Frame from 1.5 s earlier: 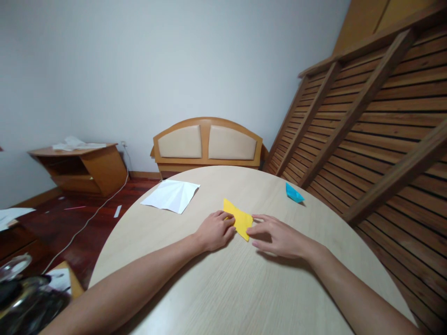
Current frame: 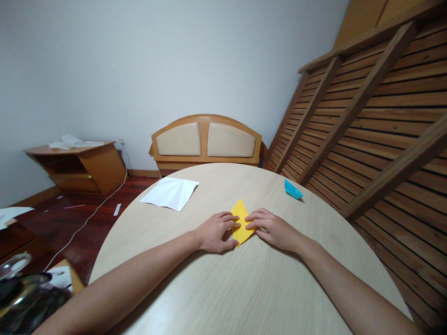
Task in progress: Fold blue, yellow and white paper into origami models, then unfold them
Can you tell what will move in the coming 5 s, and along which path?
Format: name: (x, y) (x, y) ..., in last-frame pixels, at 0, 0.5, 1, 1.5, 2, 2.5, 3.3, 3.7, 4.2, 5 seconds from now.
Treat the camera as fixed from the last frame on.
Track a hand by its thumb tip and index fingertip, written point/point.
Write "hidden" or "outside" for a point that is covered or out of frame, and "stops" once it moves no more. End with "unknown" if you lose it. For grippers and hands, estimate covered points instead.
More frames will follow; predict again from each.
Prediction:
left hand: (238, 246)/(242, 226) (238, 248)/(247, 232) (238, 247)/(247, 232) (239, 245)/(247, 234) (235, 240)/(248, 235) (235, 240)/(247, 234) (236, 241)/(249, 234) (237, 241)/(250, 236) (237, 242)/(249, 237) (238, 242)/(251, 228)
right hand: (254, 229)/(245, 231) (248, 228)/(241, 222) (247, 227)/(240, 216) (250, 223)/(245, 210) (243, 249)/(237, 216) (246, 242)/(240, 215) (252, 221)/(246, 207) (250, 220)/(245, 217) (247, 220)/(247, 218) (248, 219)/(243, 219)

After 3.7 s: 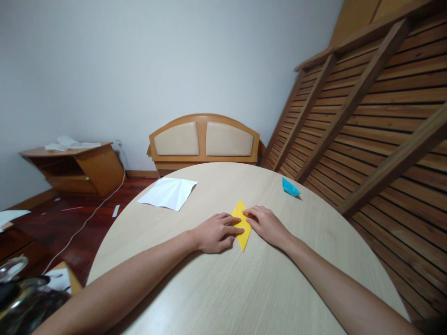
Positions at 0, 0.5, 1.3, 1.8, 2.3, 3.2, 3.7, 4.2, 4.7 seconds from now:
left hand: (233, 239)/(246, 234) (233, 240)/(246, 234) (234, 240)/(247, 225) (236, 232)/(237, 213) (233, 228)/(235, 212) (234, 228)/(236, 218) (228, 222)/(229, 221) (226, 217)/(226, 217) (227, 217)/(225, 216)
right hand: (247, 218)/(242, 215) (244, 218)/(243, 216) (244, 217)/(239, 217) (243, 221)/(238, 220) (250, 228)/(242, 227) (251, 218)/(250, 219) (253, 221)/(250, 219) (247, 213)/(249, 213) (246, 215)/(247, 217)

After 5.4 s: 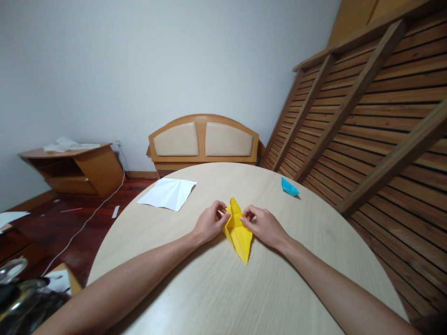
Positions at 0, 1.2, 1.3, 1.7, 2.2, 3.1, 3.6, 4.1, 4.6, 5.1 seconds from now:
yellow origami paper: (238, 231) (240, 245) (242, 247) (243, 247) (234, 229) (236, 219) (236, 218) (236, 218) (234, 218) (238, 222)
left hand: (229, 214)/(227, 211) (235, 220)/(232, 219) (235, 220)/(232, 221) (234, 217)/(230, 219) (221, 212)/(219, 209) (234, 230)/(237, 216) (230, 224)/(224, 211) (230, 225)/(223, 210) (231, 226)/(228, 210) (234, 231)/(242, 216)
right hand: (242, 219)/(243, 220) (240, 218)/(236, 216) (240, 218)/(236, 217) (238, 221)/(232, 217) (235, 236)/(232, 231) (244, 228)/(234, 223) unknown

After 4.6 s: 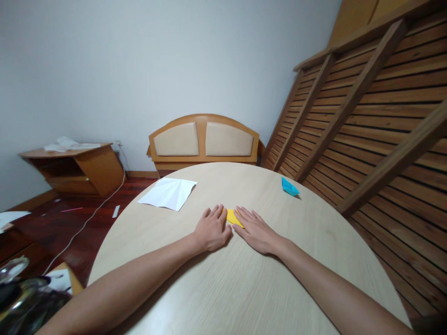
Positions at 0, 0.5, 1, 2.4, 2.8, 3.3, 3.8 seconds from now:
left hand: (231, 225)/(227, 210) (234, 231)/(242, 216) (235, 231)/(237, 222) (230, 224)/(232, 223) (234, 226)/(234, 228) (235, 227)/(234, 227) (238, 232)/(237, 232)
right hand: (232, 225)/(232, 211) (236, 228)/(231, 212) (247, 223)/(240, 212) (244, 219)/(237, 216) (247, 222)/(237, 222) (259, 222)/(252, 225) (245, 224)/(238, 210)

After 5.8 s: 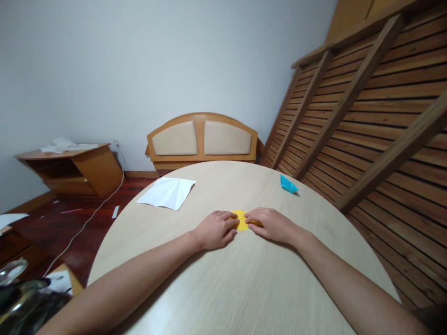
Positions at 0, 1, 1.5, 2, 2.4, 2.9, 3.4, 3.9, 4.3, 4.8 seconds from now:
left hand: (237, 232)/(240, 228) (236, 232)/(240, 226) (234, 229)/(238, 223) (232, 222)/(234, 222) (234, 220)/(234, 222) (230, 214)/(228, 216) (238, 233)/(245, 231) (235, 231)/(239, 228) (235, 226)/(237, 223) (230, 225)/(238, 226)
right hand: (249, 226)/(244, 225) (261, 224)/(250, 225) (254, 215)/(246, 216) (251, 219)/(245, 217) (247, 221)/(240, 221) (244, 215)/(241, 218) (249, 213)/(250, 219) (245, 226)/(243, 226) (245, 225)/(246, 229) (246, 222)/(239, 223)

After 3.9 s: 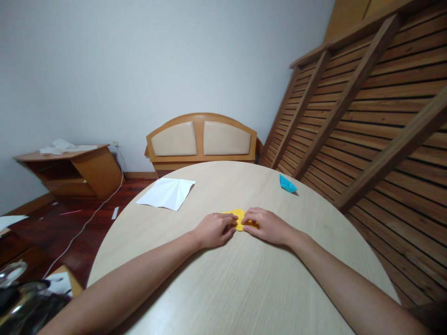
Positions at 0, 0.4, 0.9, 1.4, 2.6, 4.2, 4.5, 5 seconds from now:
left hand: (234, 231)/(238, 227) (234, 225)/(236, 223) (229, 225)/(237, 226) (230, 231)/(239, 229) (230, 234)/(240, 228) (233, 234)/(242, 217) (232, 234)/(242, 217) (233, 233)/(244, 222)
right hand: (245, 226)/(243, 225) (244, 224)/(245, 228) (245, 222)/(238, 223) (245, 225)/(239, 224) (245, 225)/(239, 217) (250, 222)/(246, 224) (249, 228)/(245, 230) (243, 227)/(239, 224)

